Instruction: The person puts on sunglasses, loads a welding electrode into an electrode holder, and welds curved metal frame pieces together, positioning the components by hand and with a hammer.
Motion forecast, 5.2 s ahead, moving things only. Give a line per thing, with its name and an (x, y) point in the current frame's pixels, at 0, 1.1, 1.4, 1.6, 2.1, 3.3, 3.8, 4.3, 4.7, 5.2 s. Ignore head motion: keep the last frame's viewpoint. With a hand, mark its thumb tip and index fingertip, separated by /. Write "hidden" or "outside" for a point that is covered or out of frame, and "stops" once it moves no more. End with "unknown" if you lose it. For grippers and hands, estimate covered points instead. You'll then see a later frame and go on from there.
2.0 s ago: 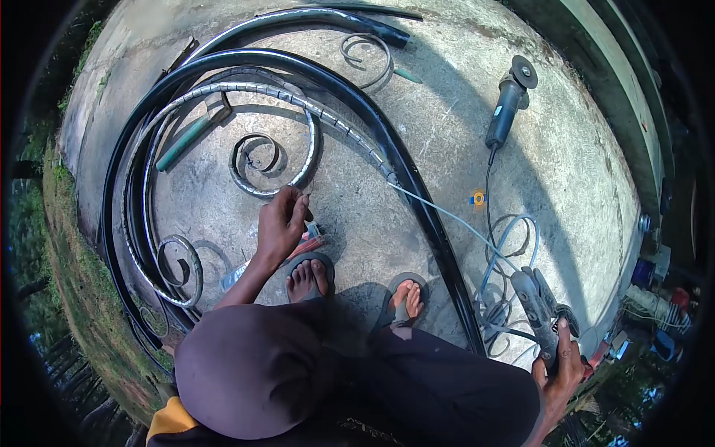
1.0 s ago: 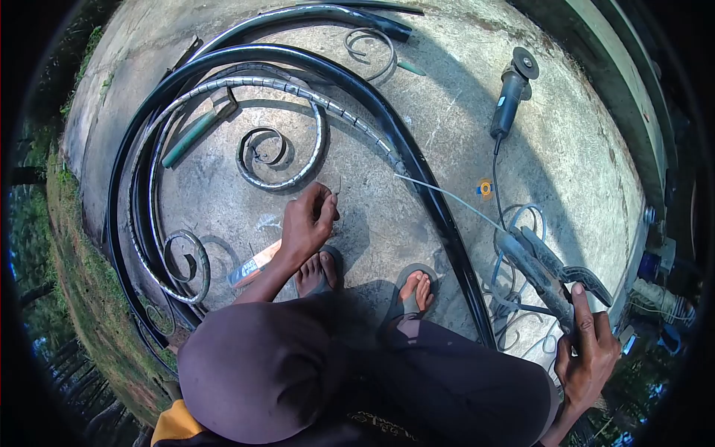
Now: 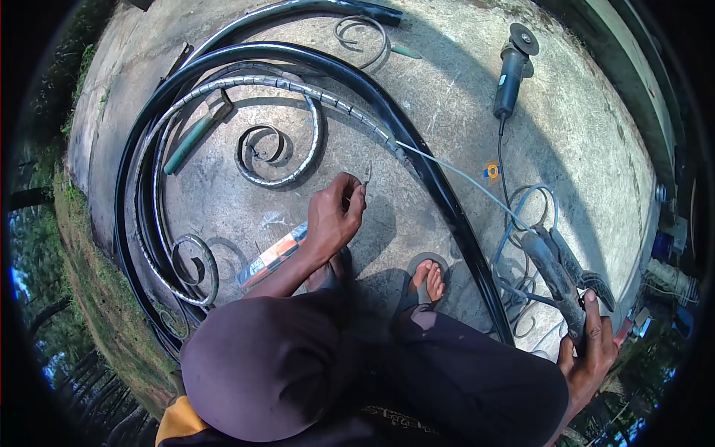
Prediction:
welding electrode holder: (561, 282) (566, 290) (556, 300) (550, 304) (547, 298) (547, 287) (550, 286) (548, 292) stops
long welding electrode: (464, 175) (476, 181) (476, 182) (480, 179) (475, 182) (463, 187) (470, 184) (467, 188) stops
short thin metal rod: (368, 178) (384, 175) (391, 172) (405, 169) (408, 159) stops
left hand: (361, 190)/(357, 193) (375, 189)/(369, 194) (385, 185)/(377, 190) (403, 181)/(395, 185) (409, 172)/(401, 175) stops
right hand: (573, 342)/(595, 291) (575, 331)/(592, 298) (565, 328)/(580, 307) (551, 330)/(572, 308) (547, 328)/(568, 299) (557, 328)/(575, 291) (559, 321)/(577, 289) (560, 321)/(575, 293) (554, 324)/(569, 293) (558, 315)/(575, 294)

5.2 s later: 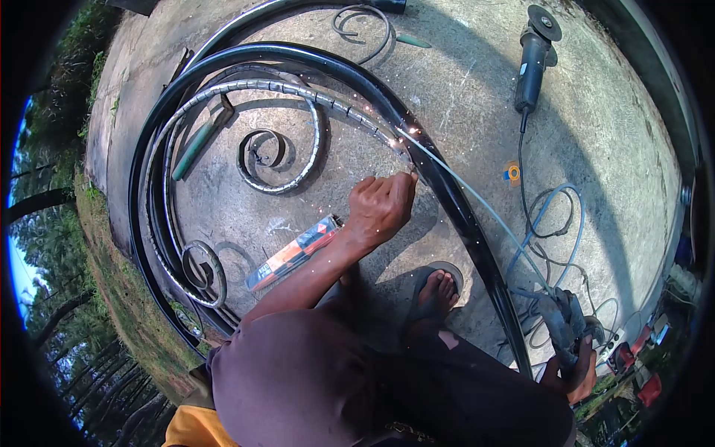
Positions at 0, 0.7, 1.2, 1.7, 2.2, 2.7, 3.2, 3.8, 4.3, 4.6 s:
welding electrode holder: (562, 326) (556, 320) (559, 324) (555, 321) (555, 318) (559, 326) (553, 318) stops

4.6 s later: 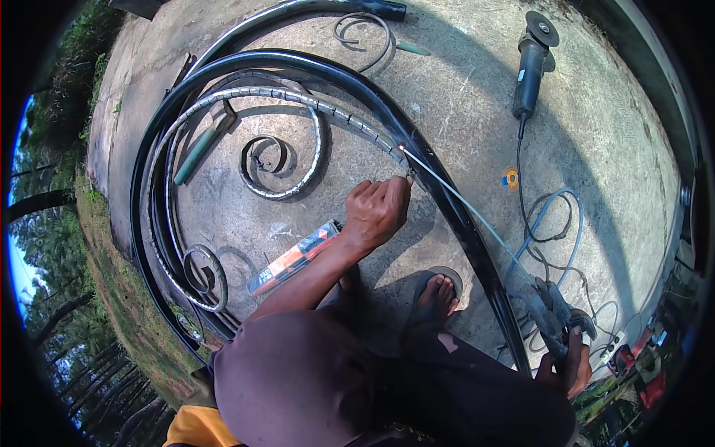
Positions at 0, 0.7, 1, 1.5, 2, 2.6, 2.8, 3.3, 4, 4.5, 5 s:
welding electrode holder: (550, 318) (551, 321) (550, 318) (548, 315) (549, 317) (548, 324) (559, 334) (551, 334) (545, 332) (547, 334) (546, 328)
long welding electrode: (473, 208) (474, 210) (471, 208) (470, 207) (472, 209) (473, 214) (487, 214) (483, 231) (478, 229) stops
short thin metal rod: (408, 172) (408, 171) (407, 171) (407, 171) (408, 171) (409, 173) (414, 182) stops
left hand: (408, 184)/(401, 190) (408, 182)/(401, 188) (408, 183)/(401, 188) (408, 183)/(402, 188) (409, 183)/(402, 188) (410, 185)/(403, 188) (414, 194)/(407, 198) (417, 200)/(410, 205) stops
right hand: (560, 352)/(578, 326) (565, 346)/(580, 327) (559, 345)/(577, 325) (557, 350)/(576, 323) (556, 346)/(576, 325) (554, 350)/(575, 326) (560, 354)/(583, 336) (553, 364)/(572, 342) (552, 366)/(568, 337) (552, 364)/(569, 339) (552, 359)/(570, 337)

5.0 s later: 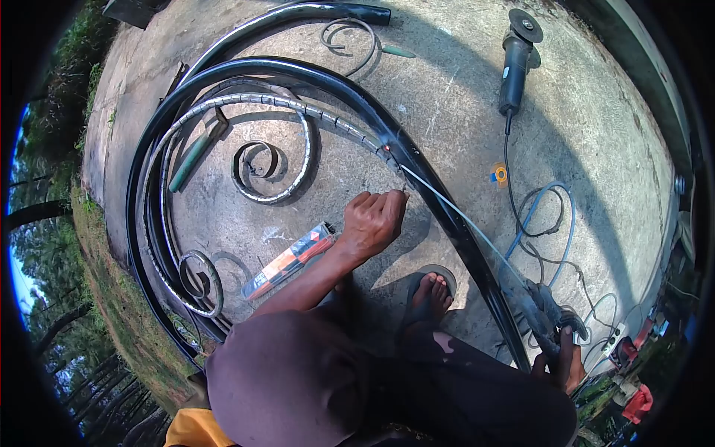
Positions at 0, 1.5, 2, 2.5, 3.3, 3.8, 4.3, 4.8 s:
welding electrode holder: (542, 320) (544, 324) (535, 298) (542, 311) (543, 310) (544, 322) stops
long welding electrode: (469, 221) (467, 223) (452, 199) (459, 205) (463, 205) (471, 224) stops
right hand: (550, 351)/(567, 327) (555, 353)/(572, 329) (551, 336)/(565, 308) (554, 344)/(571, 318) (551, 338)/(569, 315) (549, 353)/(571, 329) (550, 349)/(566, 329) (547, 352)/(565, 331)

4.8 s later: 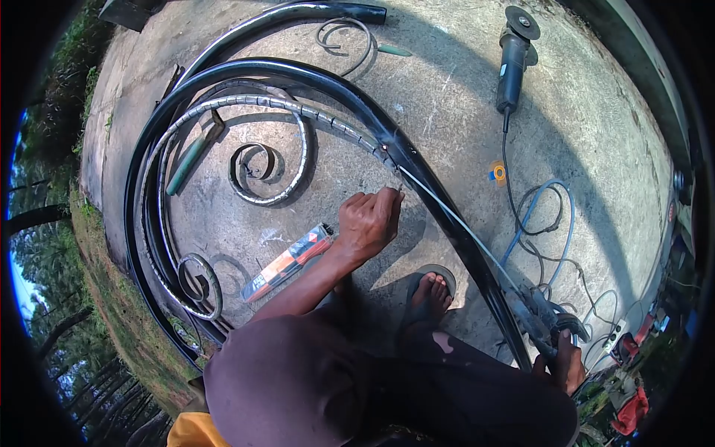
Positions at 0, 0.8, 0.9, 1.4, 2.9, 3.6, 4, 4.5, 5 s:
left hand: (400, 197)/(392, 202) (399, 198)/(392, 202) (398, 198)/(392, 201) (398, 198)/(392, 201) (386, 192)/(383, 188) stops

